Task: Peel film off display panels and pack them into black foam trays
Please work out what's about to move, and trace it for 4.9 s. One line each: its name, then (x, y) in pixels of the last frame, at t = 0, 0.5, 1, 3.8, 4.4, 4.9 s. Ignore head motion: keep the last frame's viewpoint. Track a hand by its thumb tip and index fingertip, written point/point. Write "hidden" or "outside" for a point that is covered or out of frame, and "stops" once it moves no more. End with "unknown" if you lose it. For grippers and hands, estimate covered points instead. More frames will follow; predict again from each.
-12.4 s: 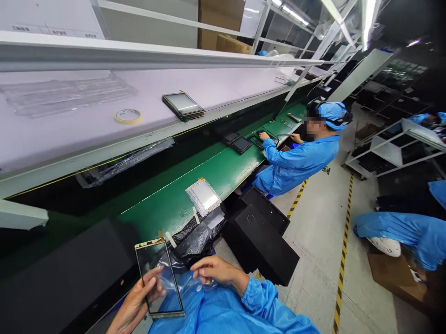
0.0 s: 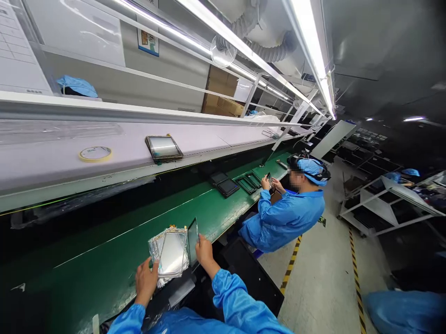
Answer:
bunch of framed glass panels: (192, 241) (143, 276) (111, 301) hidden hidden hidden
left hand: (160, 259)/(160, 257) (140, 273)/(149, 262) (94, 301)/(114, 286) unknown
right hand: (197, 247)/(195, 236) (145, 325)/(134, 301) outside unknown

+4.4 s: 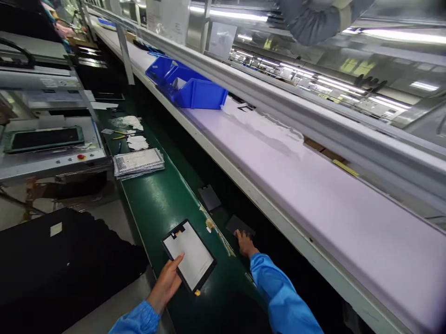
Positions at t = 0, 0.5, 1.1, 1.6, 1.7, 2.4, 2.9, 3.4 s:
black-edged display panel: (189, 256) (179, 266) hidden hidden hidden hidden hidden hidden
black-edged display panel: (240, 228) (232, 256) outside outside outside outside outside outside
left hand: (185, 252)/(187, 245) (177, 253)/(180, 251) (203, 332)/(209, 325) outside outside outside outside outside

